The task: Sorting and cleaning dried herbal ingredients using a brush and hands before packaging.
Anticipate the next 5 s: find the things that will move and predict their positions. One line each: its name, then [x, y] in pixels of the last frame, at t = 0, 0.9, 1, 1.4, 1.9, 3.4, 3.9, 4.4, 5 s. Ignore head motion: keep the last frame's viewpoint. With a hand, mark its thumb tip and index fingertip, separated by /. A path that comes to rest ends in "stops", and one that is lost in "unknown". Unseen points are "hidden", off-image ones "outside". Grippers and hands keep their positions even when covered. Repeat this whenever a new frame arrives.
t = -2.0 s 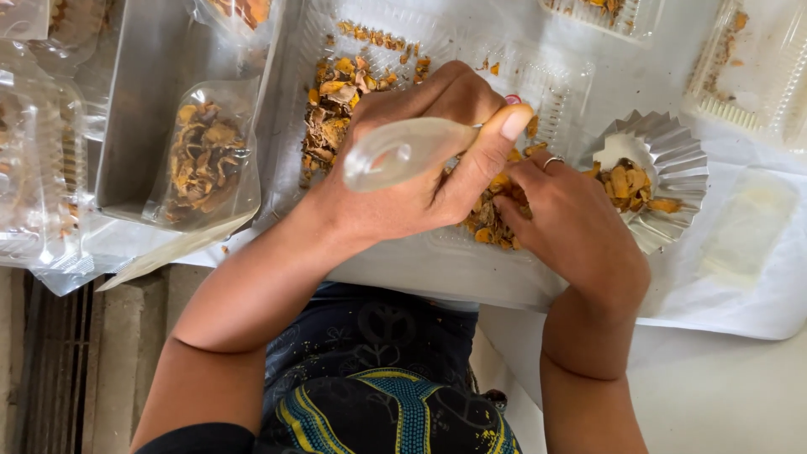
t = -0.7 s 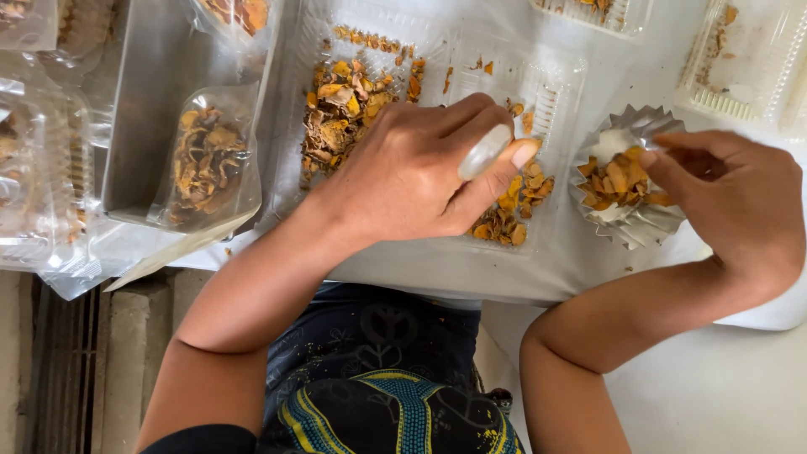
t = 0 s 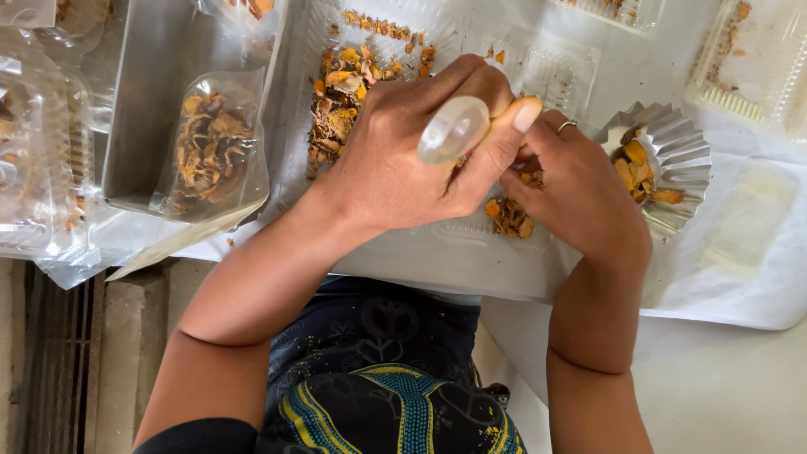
red silicone brush with clear handle: [459, 129] [468, 107] [439, 132] [464, 80] [484, 62] [442, 97] [470, 87] [389, 86] [402, 93]
pinch of dried turmeric slices: [527, 174] [546, 118] [543, 119] [635, 154] hidden hidden hidden hidden hidden
pinch of dried turmeric slices: hidden hidden hidden hidden [517, 215] [528, 122] [612, 113] hidden hidden
left hand: [524, 108]/[484, 123] [526, 112]/[485, 139] [530, 118]/[479, 148] [516, 97]/[477, 128] [515, 88]/[488, 97] [519, 96]/[479, 122] [520, 101]/[485, 125] [499, 72]/[459, 112] [504, 80]/[453, 121]
right hand: [501, 171]/[505, 136] [545, 129]/[556, 107] [544, 131]/[559, 106] [674, 125]/[682, 119] [512, 236]/[529, 201] [528, 134]/[533, 124] [616, 113]/[634, 104] [499, 189]/[513, 140] [497, 170]/[487, 153]

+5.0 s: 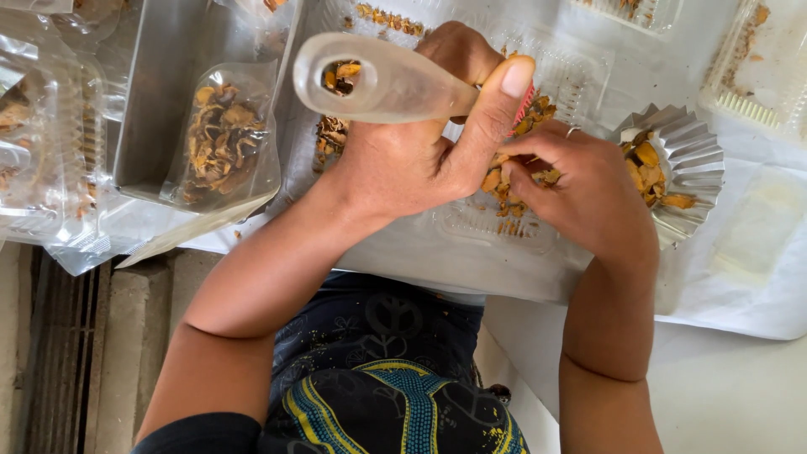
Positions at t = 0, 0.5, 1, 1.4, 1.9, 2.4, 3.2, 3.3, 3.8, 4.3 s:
red silicone brush with clear handle: [416, 90] [462, 85] [479, 92] [440, 64] [450, 82] [500, 84] [431, 80] [419, 94] [471, 61] [525, 163]
pinch of dried turmeric slices: [504, 160] [569, 113] [664, 120] hidden hidden hidden hidden hidden hidden hidden
pinch of dried turmeric slices: hidden hidden hidden [529, 166] [520, 161] [556, 123] [562, 118] [564, 120] [651, 146] hidden
left hand: [520, 78]/[466, 119] [530, 100]/[491, 138] [540, 111]/[496, 133] [536, 76]/[481, 114] [532, 79]/[480, 117] [535, 108]/[500, 129] [526, 86]/[486, 128] [523, 87]/[491, 123] [534, 79]/[497, 109] [572, 184]/[549, 174]
right hand: [506, 170]/[496, 153] [557, 128]/[571, 106] [653, 123]/[675, 109] [525, 185]/[536, 142] [511, 169]/[516, 149] [554, 140]/[556, 113] [561, 134]/[569, 115] [561, 136]/[568, 115] [668, 151]/[673, 138] [635, 129]/[637, 116]

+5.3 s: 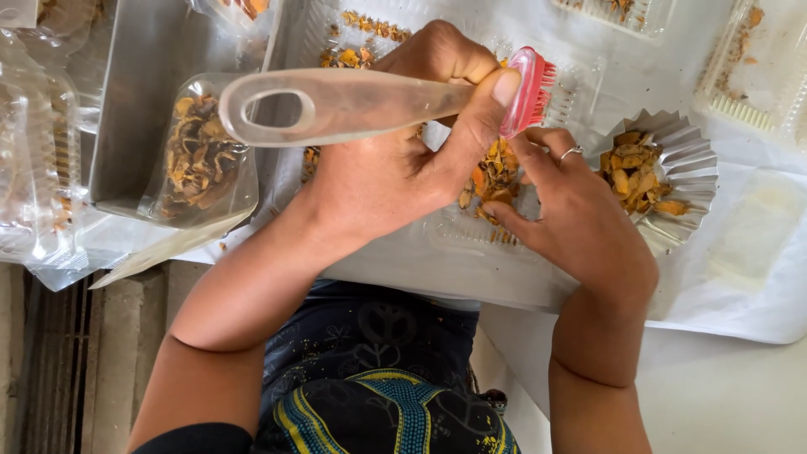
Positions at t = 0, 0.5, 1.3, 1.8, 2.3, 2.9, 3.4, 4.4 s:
red silicone brush with clear handle: [397, 103] [391, 97] [425, 126] [430, 163] [438, 120] [487, 141] [509, 186] [462, 240]
pinch of dried turmeric slices: [499, 177] [495, 171] [583, 133] [593, 126] [650, 165] hidden hidden hidden
left hand: [503, 86]/[483, 111] [497, 84]/[475, 109] [511, 132]/[488, 151] [519, 157]/[491, 163] [516, 123]/[478, 150] [474, 135]/[507, 126] [532, 188]/[551, 155] [487, 232]/[498, 239]
right hand: [487, 207]/[504, 140] [476, 186]/[483, 131] [590, 135]/[593, 120] [600, 131]/[596, 115] [684, 162]/[676, 145] [625, 138]/[626, 116] [624, 133]/[619, 116] [623, 133]/[616, 118]

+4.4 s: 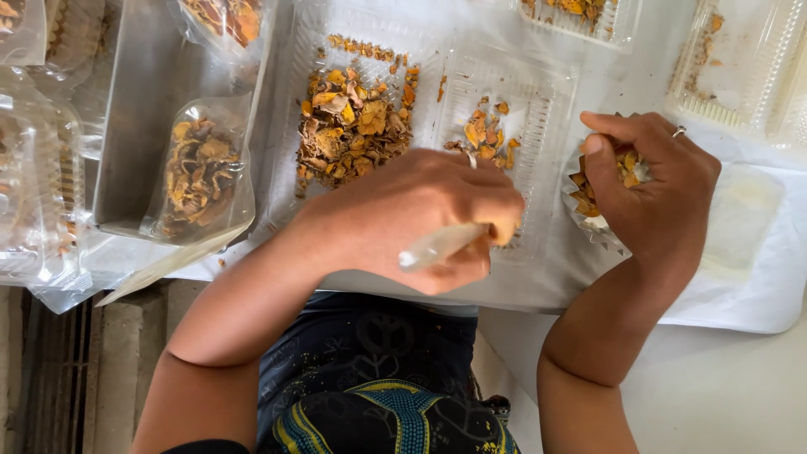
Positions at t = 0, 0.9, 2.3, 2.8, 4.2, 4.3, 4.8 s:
red silicone brush with clear handle: [451, 242] [397, 148] [422, 122] [361, 124] [332, 159] [370, 155] [398, 164]
pinch of dried turmeric slices: hidden [483, 182] [640, 141] hidden hidden hidden hidden
pinch of dried turmeric slices: hidden hidden hidden [473, 174] [532, 164] [540, 164] [546, 140]
left hand: [474, 233]/[485, 239] [468, 107]/[460, 127] [481, 123]/[437, 151] [453, 95]/[424, 135] [452, 123]/[379, 173] [466, 135]/[405, 180] [484, 145]/[425, 174]
right hand: [598, 135]/[590, 121] [491, 190]/[481, 171] [645, 138]/[654, 129] [445, 216]/[478, 109] [538, 151]/[535, 143] [544, 145]/[541, 140] [557, 140]/[555, 138]

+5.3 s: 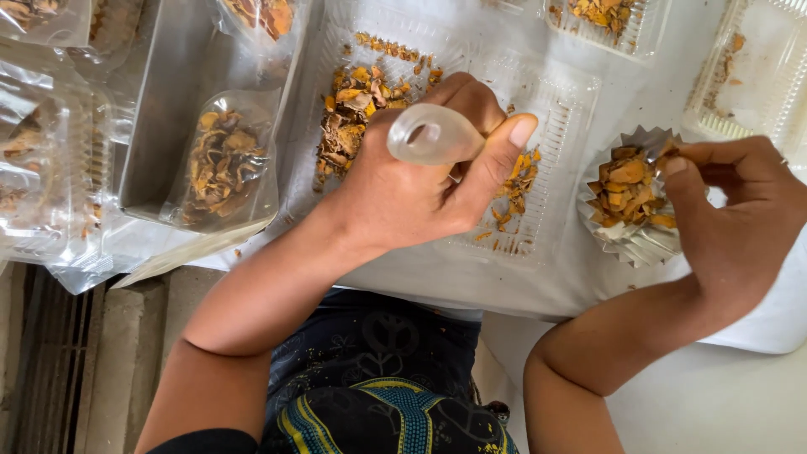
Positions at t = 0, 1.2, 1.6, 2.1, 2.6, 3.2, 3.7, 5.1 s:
red silicone brush with clear handle: [445, 136] [431, 121] [427, 121] [410, 158] [442, 141] [425, 126] [440, 133] [386, 125]
pinch of dried turmeric slices: hidden [507, 182] [506, 178] [552, 147] [546, 165] [639, 170] hidden hidden
pinch of dried turmeric slices: hidden hidden hidden hidden hidden hidden [512, 198] [499, 187]
left hand: [520, 127]/[467, 155] [512, 108]/[468, 138] [514, 112]/[471, 140] [516, 154]/[446, 185] [522, 130]/[488, 170] [516, 114]/[461, 154] [520, 116]/[469, 149] [496, 86]/[411, 145]
right hand: [673, 162]/[679, 156] [491, 197]/[506, 151] [515, 173]/[509, 165] [567, 147]/[562, 127] [557, 164]/[552, 145] [656, 166]/[663, 161] [511, 219]/[505, 183] [492, 210]/[498, 152]

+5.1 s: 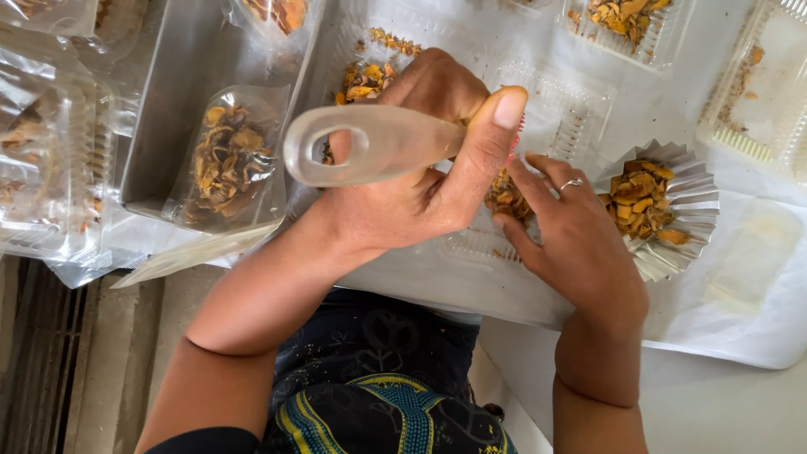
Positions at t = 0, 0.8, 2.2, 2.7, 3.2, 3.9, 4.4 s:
red silicone brush with clear handle: [403, 141] [384, 198] [553, 232] [555, 208] [455, 134] [425, 123] [429, 122]
pinch of dried turmeric slices: [507, 197] [557, 165] [646, 193] hidden hidden hidden hidden
left hand: [522, 109]/[428, 161] [505, 144]/[444, 171] [577, 249]/[553, 225] [563, 227]/[543, 201] [548, 125]/[495, 163] [530, 113]/[495, 151] [534, 114]/[491, 151]
right hand: [499, 219]/[508, 161] [559, 172]/[571, 140] [680, 172]/[693, 147] [664, 168]/[671, 139] [551, 169]/[545, 146] [480, 201]/[506, 165] [481, 194]/[502, 159]

